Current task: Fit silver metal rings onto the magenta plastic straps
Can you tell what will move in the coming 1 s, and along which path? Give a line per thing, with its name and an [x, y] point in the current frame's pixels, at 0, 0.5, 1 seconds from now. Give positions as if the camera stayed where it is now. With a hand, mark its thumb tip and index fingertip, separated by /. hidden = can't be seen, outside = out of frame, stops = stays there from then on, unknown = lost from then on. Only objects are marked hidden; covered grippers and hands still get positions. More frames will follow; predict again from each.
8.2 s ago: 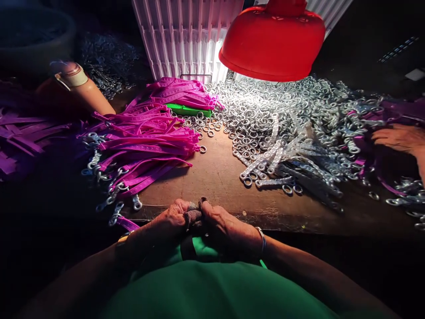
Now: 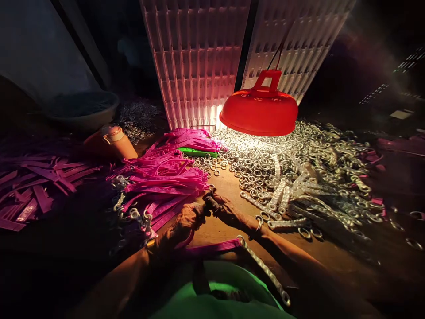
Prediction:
silver metal ring: [207, 200] [217, 247] [219, 245]
right hand: [208, 206]/[210, 208] [221, 261]/[213, 240] [217, 271]/[224, 267]

